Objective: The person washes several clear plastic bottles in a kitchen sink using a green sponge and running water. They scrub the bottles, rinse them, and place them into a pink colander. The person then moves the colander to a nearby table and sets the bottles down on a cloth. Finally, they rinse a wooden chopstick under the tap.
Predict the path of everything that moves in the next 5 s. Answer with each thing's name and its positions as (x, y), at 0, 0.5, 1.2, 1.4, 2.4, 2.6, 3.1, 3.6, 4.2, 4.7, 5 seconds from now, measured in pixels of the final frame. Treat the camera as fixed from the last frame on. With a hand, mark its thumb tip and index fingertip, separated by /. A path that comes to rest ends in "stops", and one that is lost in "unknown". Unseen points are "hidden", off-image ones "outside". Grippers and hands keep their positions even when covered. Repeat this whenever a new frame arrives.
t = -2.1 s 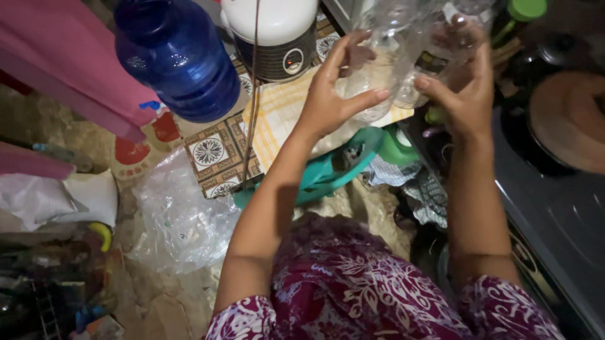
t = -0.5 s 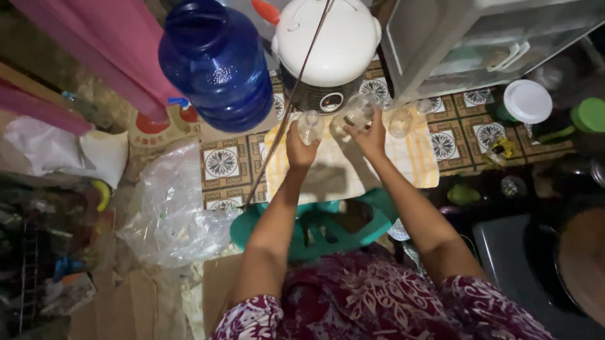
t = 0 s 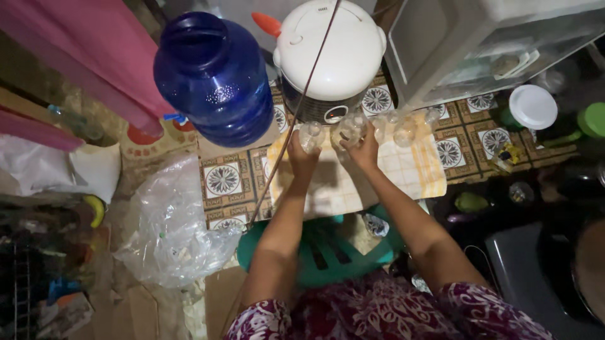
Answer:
left hand: (320, 148)/(297, 131) (320, 146)/(303, 130) (322, 157)/(292, 140) (329, 165)/(303, 148) outside outside outside outside outside outside outside
right hand: (341, 142)/(366, 119) (342, 146)/(365, 127) (341, 149)/(367, 130) (352, 154)/(372, 137) outside outside unknown

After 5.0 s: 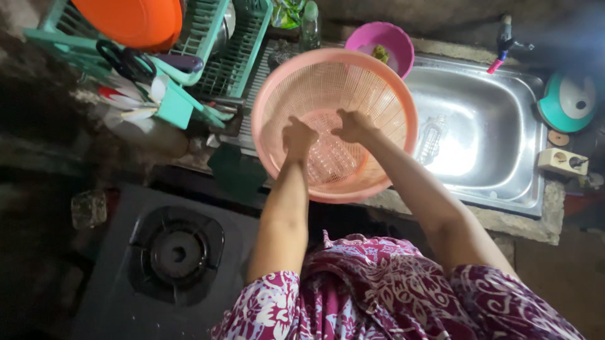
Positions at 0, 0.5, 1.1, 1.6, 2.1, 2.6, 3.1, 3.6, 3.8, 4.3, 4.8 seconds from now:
clear plastic bottle: (320, 159) (322, 161) (327, 99) (296, 133) (271, 152) (288, 174) (290, 236) outside outside outside outside
clear plastic bottle: (340, 155) (340, 155) (340, 155) (343, 137) (345, 124) (342, 100) (406, 67) (407, 128) (386, 138) (315, 194) outside
left hand: (312, 131)/(286, 115) (321, 136)/(293, 118) (334, 97)/(311, 89) (315, 162)/(276, 115) (294, 179)/(248, 137) (311, 194)/(265, 157) (318, 230)/(254, 212) (338, 319)/(261, 335) outside outside outside
right hand: (333, 132)/(340, 111) (329, 151)/(342, 128) (336, 112)/(339, 89) (340, 116)/(345, 100) (338, 134)/(356, 108) (339, 118)/(353, 90) (395, 100)/(416, 51) (413, 128)/(410, 104) (400, 131)/(389, 117) (327, 182)/(316, 169) outside

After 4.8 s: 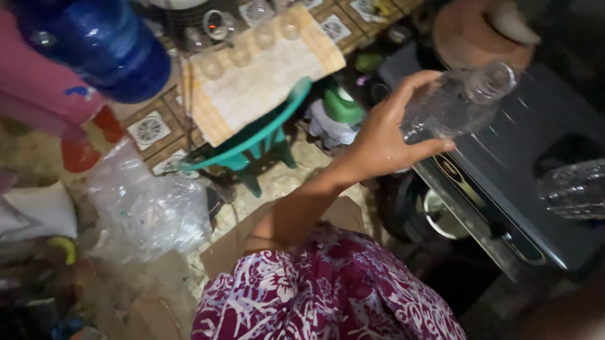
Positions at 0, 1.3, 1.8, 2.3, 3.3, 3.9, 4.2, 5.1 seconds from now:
clear plastic bottle: (456, 104) (223, 9) (262, 22) (273, 46) (273, 50) (272, 46) (269, 30) hidden
clear plastic bottle: (575, 189) outside outside (306, 21) (302, 40) (299, 36) (298, 19) (298, 19)
left hand: (452, 149)/(437, 73) (241, 29)/outside (276, 42)/(246, 21) (285, 59)/(259, 42) (285, 61)/(257, 50) (282, 59)/(252, 46) (271, 46)/(246, 35) (328, 42)/outside
right hand: (575, 183)/(574, 181) outside outside (305, 38)/(312, 2) (301, 58)/(309, 27) (302, 52)/(313, 19) (313, 29)/(322, 12) (376, 72)/(432, 40)

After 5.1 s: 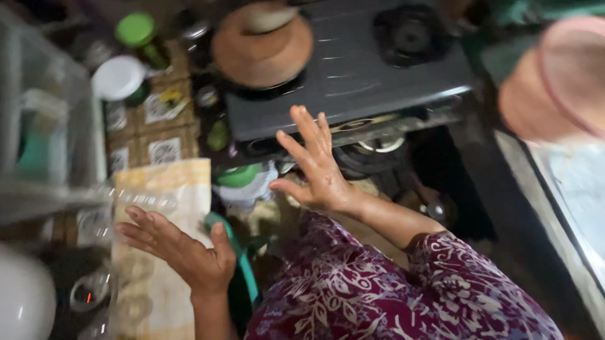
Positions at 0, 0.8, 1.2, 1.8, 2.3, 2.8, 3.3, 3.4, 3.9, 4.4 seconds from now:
left hand: (216, 223)/(149, 215) (517, 160)/(516, 104) outside outside outside outside outside outside outside (580, 159)/(571, 149)
right hand: (272, 186)/(281, 134) outside outside outside outside outside outside outside outside outside

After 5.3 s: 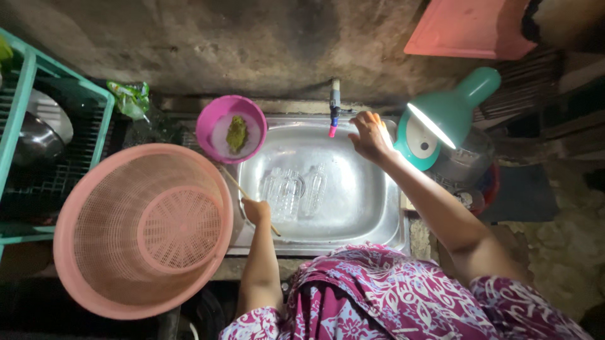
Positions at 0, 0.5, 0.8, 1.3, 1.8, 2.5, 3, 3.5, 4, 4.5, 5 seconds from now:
wooden chopstick: (250, 200) (263, 224) (255, 240) (291, 179) (311, 176) (312, 162) (306, 160) (320, 141) (341, 120) (342, 117) (360, 100)
left hand: (258, 200)/(241, 197) (271, 231)/(267, 228) (267, 252)/(267, 248) (281, 234)/(278, 223) (287, 232)/(286, 220) (278, 211)/(280, 204) (328, 142)/(326, 150) (334, 138)/(334, 143) (333, 141)/(333, 146) (326, 144)/(328, 145) (328, 143)/(328, 144)
right hand: (350, 136)/(351, 122) (344, 115)/(345, 110) (348, 115)/(348, 114) (348, 113)/(349, 114) (344, 117)/(346, 118) (330, 138)/(332, 132) (332, 134)/(331, 135) (351, 115)/(349, 118) (358, 111)/(355, 113) (352, 119)/(352, 118) (361, 110)/(362, 111)

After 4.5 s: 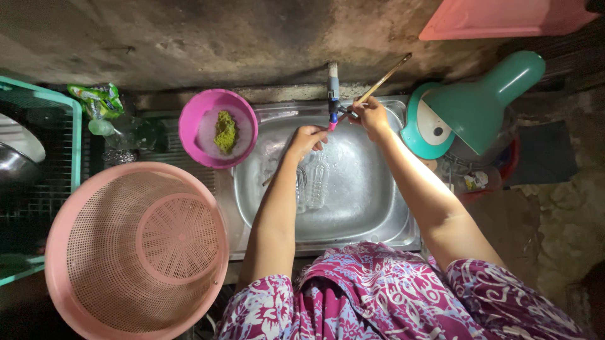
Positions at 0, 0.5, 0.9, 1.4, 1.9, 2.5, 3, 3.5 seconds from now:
wooden chopstick: (342, 117) (366, 98) (380, 102) (390, 120) (300, 123) (312, 165) (303, 172) (300, 130)
black tap handle: (348, 112) (348, 112) (348, 112) (348, 112) (348, 112) (348, 112) (348, 109) (349, 100)
left hand: (326, 133)/(329, 134) (328, 132)/(329, 132) (337, 130)/(339, 127) (333, 136)/(334, 133) (324, 145)/(323, 144) (304, 188)/(306, 188) (286, 212)/(289, 212) (292, 189)/(296, 180)
right hand: (354, 103)/(354, 102) (364, 96)/(366, 97) (370, 105)/(373, 102) (371, 126)/(373, 121) (301, 130)/(300, 122) (327, 126)/(326, 126) (349, 112)/(352, 109) (351, 101)/(359, 106)

